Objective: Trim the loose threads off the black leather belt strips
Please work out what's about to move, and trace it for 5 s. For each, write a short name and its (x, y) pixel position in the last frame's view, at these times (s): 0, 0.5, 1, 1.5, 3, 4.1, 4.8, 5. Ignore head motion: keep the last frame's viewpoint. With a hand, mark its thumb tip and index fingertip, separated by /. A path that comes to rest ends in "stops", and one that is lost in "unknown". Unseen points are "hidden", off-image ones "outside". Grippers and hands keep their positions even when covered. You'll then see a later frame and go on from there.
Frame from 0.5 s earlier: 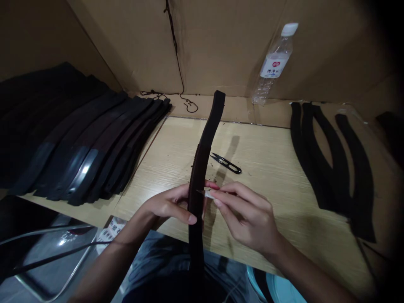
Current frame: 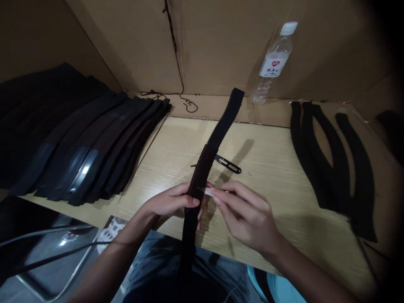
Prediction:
black curved strip with brown cord wrapping: (198, 182) (196, 173) (188, 176) (174, 181) (181, 164) (144, 177) (154, 198) (152, 204)
white pen-shaped craft knife: (227, 200) (238, 195) (247, 182) (256, 173) (258, 166) (256, 175) stops
left hand: (200, 203)/(215, 189) (199, 188)/(210, 192) (193, 176)/(203, 182) (171, 161)/(200, 171) (181, 166)/(187, 173) (139, 170)/(149, 133) (139, 189)/(139, 154) (138, 196)/(142, 169)
right hand: (220, 200)/(209, 192) (229, 191)/(219, 184) (238, 177)/(231, 172) (244, 165)/(239, 162) (250, 162)/(247, 158) (179, 209)/(181, 222) (177, 231)/(186, 256) (176, 235)/(185, 263)

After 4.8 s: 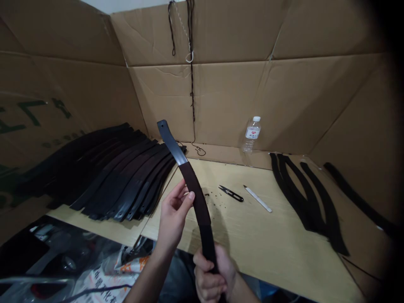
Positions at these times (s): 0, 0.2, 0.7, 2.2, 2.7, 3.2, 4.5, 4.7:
black curved strip with brown cord wrapping: (199, 202) (198, 206) (195, 203) (69, 137) (71, 141) (67, 146) hidden hidden
left hand: (196, 193)/(189, 177) (197, 195)/(192, 185) (204, 203)/(189, 183) (76, 142)/(77, 137) (78, 143)/(81, 139) (135, 137)/(143, 137) (202, 174)/(207, 174) (202, 174)/(207, 174)
right hand: (205, 240)/(211, 268) (203, 244)/(211, 276) (205, 227)/(200, 250) unknown

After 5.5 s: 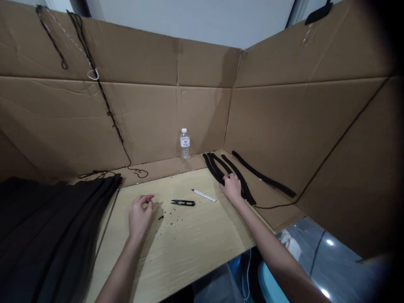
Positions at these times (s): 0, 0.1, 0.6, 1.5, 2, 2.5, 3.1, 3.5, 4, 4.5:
glossy black curved strip: (219, 178) (219, 178) (221, 179) (218, 173) (190, 173) (149, 196) (148, 196) (147, 196) (146, 195) (138, 192)
left hand: (150, 201)/(155, 199) (151, 201)/(155, 198) (148, 199)/(151, 197) (151, 197)/(153, 197) (150, 192)/(151, 189) (138, 192)/(137, 192) (141, 193)/(139, 194) (139, 192)/(137, 194) (136, 193)/(132, 192) (134, 193)/(131, 190)
right hand: (221, 184)/(224, 180) (221, 184)/(223, 181) (222, 183)/(222, 181) (218, 175)/(217, 175) (199, 183)/(200, 178) (173, 204)/(172, 197) (161, 197)/(162, 194) (191, 176)/(192, 184) (267, 193)/(268, 182) (266, 207)/(263, 207)

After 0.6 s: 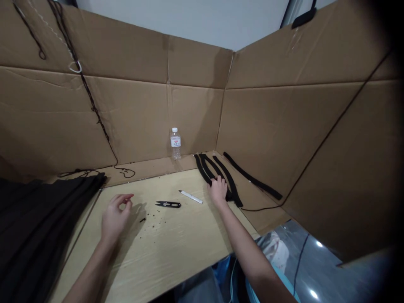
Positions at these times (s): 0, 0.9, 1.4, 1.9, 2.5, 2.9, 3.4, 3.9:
glossy black curved strip: (210, 181) (207, 174) (176, 174) (129, 197) (128, 198) (127, 197) (127, 197) (118, 193)
left hand: (130, 201)/(134, 198) (133, 199)/(136, 198) (132, 193)/(134, 190) (117, 194)/(117, 193) (120, 194)/(119, 195) (117, 193)/(117, 195) (116, 195)/(112, 193) (115, 194)/(110, 191)
right hand: (211, 185)/(211, 183) (207, 177)/(206, 177) (185, 185)/(186, 180) (155, 206)/(155, 199) (143, 199)/(145, 195) (175, 177)/(176, 185) (254, 196)/(256, 185) (253, 210)/(251, 210)

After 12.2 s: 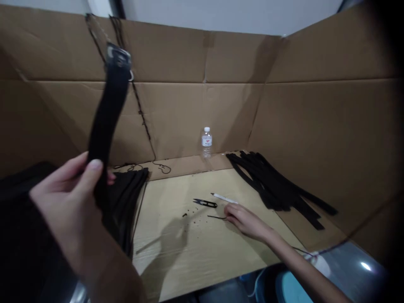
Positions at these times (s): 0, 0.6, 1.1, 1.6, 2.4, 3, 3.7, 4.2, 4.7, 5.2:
glossy black curved strip: hidden (150, 158) (166, 168) (175, 166) (176, 166) (175, 166) (168, 164) (164, 164) (169, 168) (169, 169)
long thin dark cord: (225, 219) (186, 175) (188, 170) (191, 158) (193, 158) (191, 159) (187, 158) (185, 160) (180, 170) (180, 170)
right hand: (228, 215)/(227, 219) (193, 173)/(191, 176) (192, 168)/(191, 170) (195, 157)/(192, 159) (197, 155)/(195, 155) (196, 157)/(195, 156) (194, 159)/(192, 160) (192, 160)/(191, 161) (181, 169)/(184, 171) (182, 168)/(185, 174)

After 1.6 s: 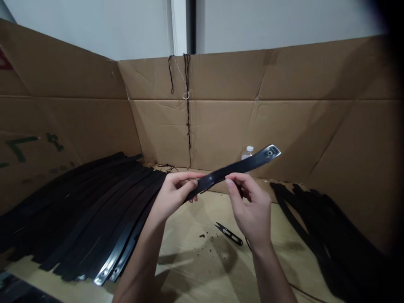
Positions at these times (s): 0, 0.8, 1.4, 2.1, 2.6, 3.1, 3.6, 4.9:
glossy black curved strip: (205, 183) (206, 184) (205, 184) (199, 180) (195, 178) (199, 184) (199, 184) (190, 181)
long thin dark cord: (223, 180) (226, 181) (223, 182) (219, 180) (217, 181) (209, 189) (209, 189) (212, 197)
left hand: (200, 181)/(207, 177) (209, 190)/(206, 185) (206, 188)/(198, 192) (198, 185)/(192, 187) (196, 184)/(192, 186) (199, 187)/(196, 188) (202, 188)/(196, 189) (193, 184)/(187, 190)
right hand: (228, 181)/(224, 182) (230, 179)/(228, 179) (229, 182)/(228, 180) (226, 183)/(224, 183) (223, 183)/(222, 183) (210, 189)/(212, 192) (212, 188)/(213, 195) (204, 197)/(211, 211)

